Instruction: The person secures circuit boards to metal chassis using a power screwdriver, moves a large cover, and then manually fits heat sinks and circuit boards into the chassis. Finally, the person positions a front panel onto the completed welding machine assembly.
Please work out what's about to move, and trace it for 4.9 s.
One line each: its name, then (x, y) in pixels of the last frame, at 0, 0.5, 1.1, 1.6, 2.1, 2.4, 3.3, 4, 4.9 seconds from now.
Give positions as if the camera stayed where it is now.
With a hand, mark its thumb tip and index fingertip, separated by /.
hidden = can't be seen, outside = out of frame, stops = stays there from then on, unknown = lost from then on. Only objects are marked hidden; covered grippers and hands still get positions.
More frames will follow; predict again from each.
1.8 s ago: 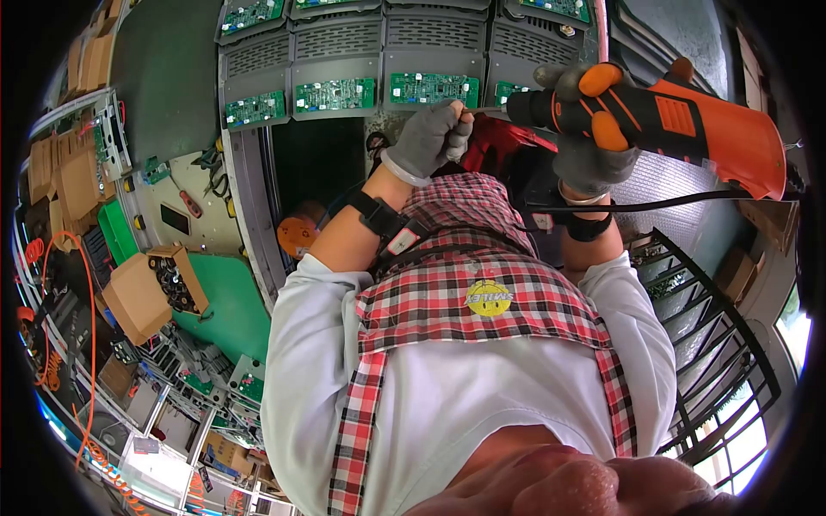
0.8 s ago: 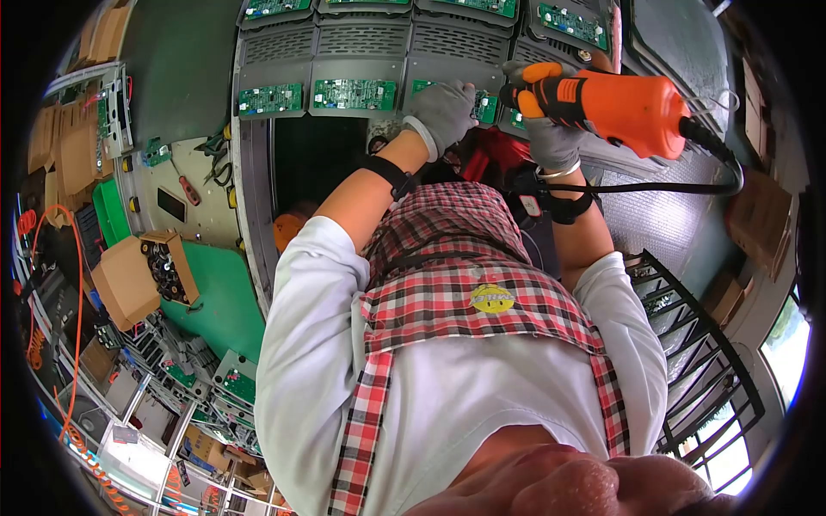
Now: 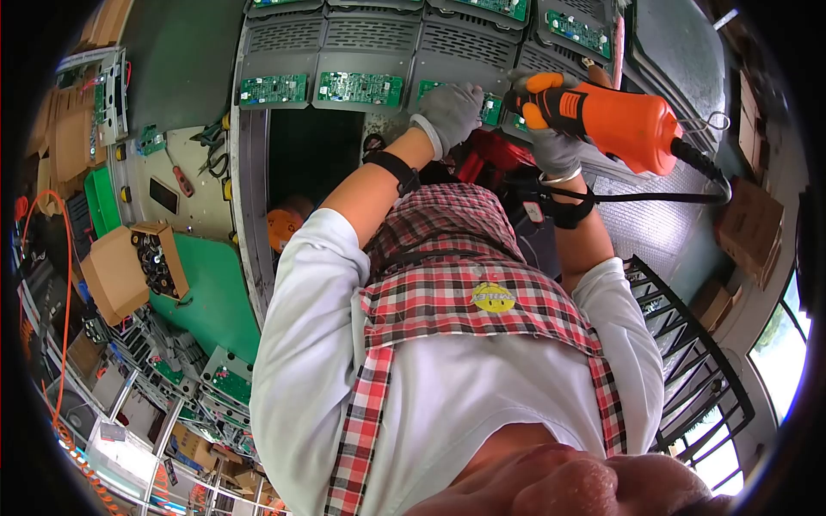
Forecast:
orange and black power screwdriver: (596, 117) (650, 145) (566, 129) (534, 90) (517, 89) (487, 83) (496, 82) (454, 78) (454, 67)
left hand: (478, 123)/(471, 88) (432, 115)/(437, 117) (411, 124)/(415, 130) (413, 117)/(416, 128) (431, 109)/(434, 119) (434, 108)/(434, 119) (371, 112)/(378, 117) (365, 106)/(379, 109) (356, 94)/(369, 105)
right hand: (518, 103)/(529, 82) (604, 136)/(594, 96) (500, 141)/(486, 94) (443, 96)/(453, 71) (431, 98)/(439, 77) (408, 103)/(409, 83) (431, 114)/(425, 52) (386, 114)/(386, 61) (398, 96)/(382, 51)

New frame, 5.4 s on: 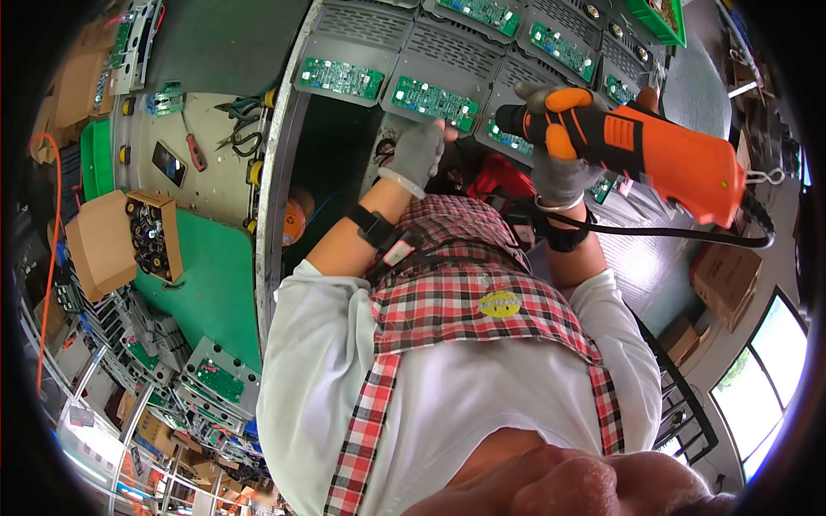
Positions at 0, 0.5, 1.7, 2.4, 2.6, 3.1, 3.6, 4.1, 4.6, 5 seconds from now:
orange and black power screwdriver: (623, 144) (587, 98) (583, 117) (563, 120) (562, 123) (559, 91) (564, 93) (486, 53) (640, 286) (508, 64)
left hand: (443, 120)/(450, 134) (445, 109)/(441, 127) (399, 128)/(404, 129) (385, 122)/(394, 139) (388, 120)/(396, 135) (392, 120)/(399, 123) (393, 97)/(400, 76) (387, 133)/(382, 121) (382, 114)/(398, 119) (363, 117)/(367, 125)
right hand: (550, 131)/(557, 102) (507, 90)/(519, 75) (506, 145)/(484, 86) (447, 140)/(445, 92) (455, 142)/(442, 97) (450, 105)/(449, 67) (465, 82)/(468, 58) (403, 72)/(414, 53) (387, 94)/(395, 66) (366, 65)/(385, 46)

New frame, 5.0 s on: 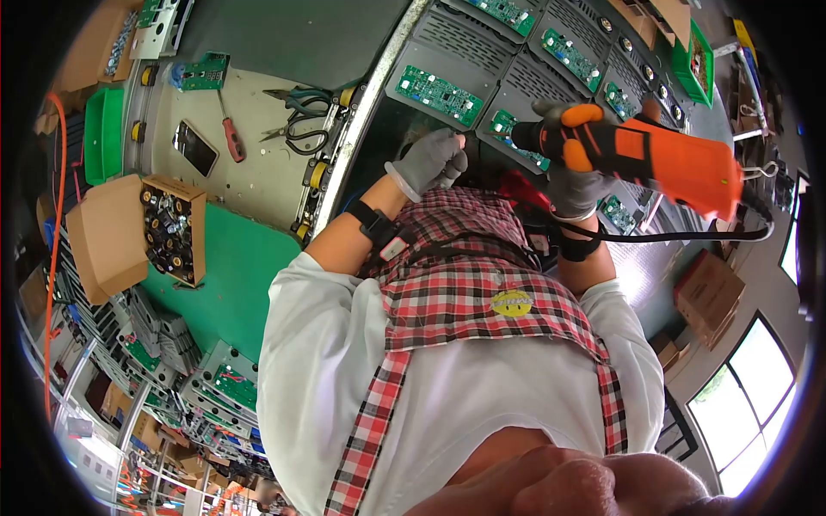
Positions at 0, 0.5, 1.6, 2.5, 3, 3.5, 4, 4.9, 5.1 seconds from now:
orange and black power screwdriver: (632, 154) (638, 144) (603, 100) (585, 106) (613, 95) (618, 106) (522, 39) (469, 71) (527, 62)
left hand: (463, 142)/(464, 151) (450, 111)/(456, 115) (452, 105)/(450, 127) (466, 112)/(463, 131) (427, 118)/(434, 118) (427, 110)/(440, 117) (416, 95)/(413, 111) (428, 97)/(425, 100) (428, 98)/(427, 102)
right hand: (568, 140)/(565, 114) (588, 136)/(574, 96) (529, 79)/(536, 68) (514, 101)/(521, 79) (568, 113)/(531, 59) (559, 118)/(525, 62) (433, 63)/(442, 40) (406, 93)/(408, 69) (430, 88)/(443, 46)

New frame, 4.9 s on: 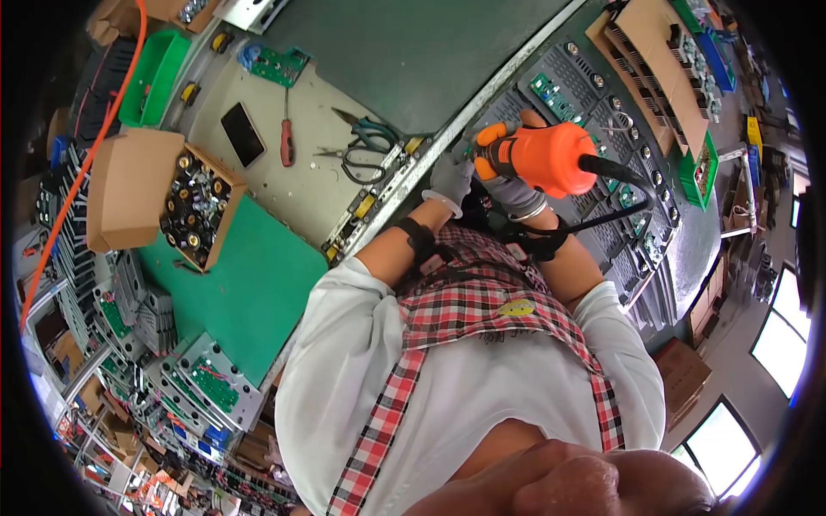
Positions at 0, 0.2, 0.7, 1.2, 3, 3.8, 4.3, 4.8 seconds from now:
orange and black power screwdriver: (532, 156) (572, 160) (716, 464) (674, 484) (659, 288) (652, 288) hidden hidden
left hand: (470, 163)/(466, 165) (472, 164)/(469, 167) (552, 182)/(557, 185) (699, 239)/(694, 248) (397, 300)/(403, 292) (377, 323)/(374, 311) (355, 392)/(353, 393) (409, 429)/(407, 430)
right hand: (476, 158)/(484, 140) (503, 161)/(521, 133) (671, 473)/(705, 450) (654, 479)/(660, 481) (656, 290)/(672, 280) (639, 303)/(655, 302) (437, 301)/(422, 288) (321, 279)/(323, 272)

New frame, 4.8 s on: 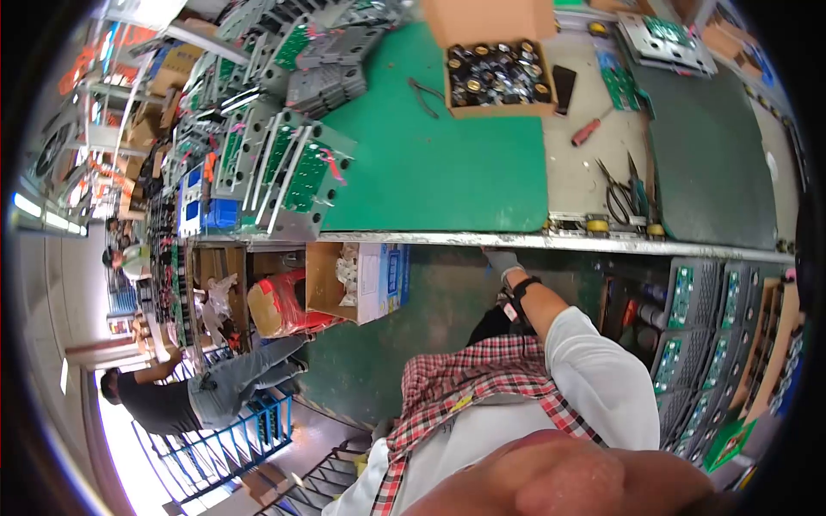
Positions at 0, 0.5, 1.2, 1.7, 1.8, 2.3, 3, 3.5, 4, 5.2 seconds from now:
gray vented panel with green circuit board: (694, 294) (694, 294) (694, 294) (694, 294) (694, 294) (720, 258) (704, 214) (728, 134) (699, 69) hidden
gray vented panel with green circuit board: (741, 297) (741, 297) (741, 297) (741, 297) (742, 291) (768, 246) (741, 201) (759, 150) (728, 83) (742, 69)
left hand: (403, 418)/(398, 416) (424, 405)/(423, 397) (540, 376)/(542, 365) (670, 262)/(668, 252) (660, 270)/(656, 265) (705, 209)/(703, 211) (672, 167)/(674, 141) (653, 167)/(656, 139) (645, 170)/(646, 142) (679, 165)/(673, 140)
right hand: (479, 242)/(481, 240) (442, 377)/(434, 372) (574, 385)/(570, 376) (728, 313)/(746, 301) (724, 312)/(744, 302) (764, 236)/(756, 247) (726, 224)/(727, 217) (749, 150)/(748, 148) (719, 81)/(718, 81) (724, 74)/(719, 68)

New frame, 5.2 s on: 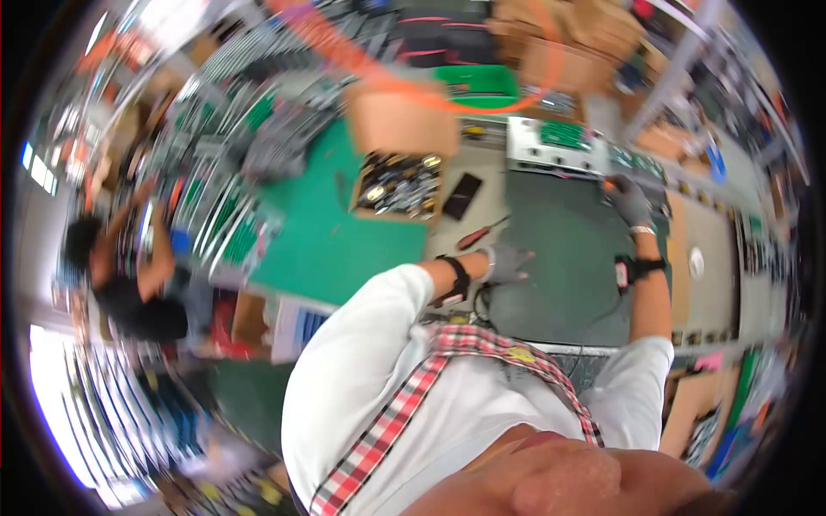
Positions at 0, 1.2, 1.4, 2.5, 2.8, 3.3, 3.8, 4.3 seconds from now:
left hand: (524, 279)/(530, 255) (354, 440)/(358, 442) (337, 449)/(340, 449) (172, 433)/(174, 433) (151, 416)/(152, 414) (107, 346)/(109, 345) (109, 311)/(110, 308) (111, 311)/(110, 307)
right hand: (610, 188)/(608, 180) (257, 362)/(256, 363) (240, 381)/(243, 381) (149, 399)/(151, 398) (136, 380)/(137, 379) (134, 360)/(136, 358) (134, 361)/(137, 358) (134, 371)/(137, 368)

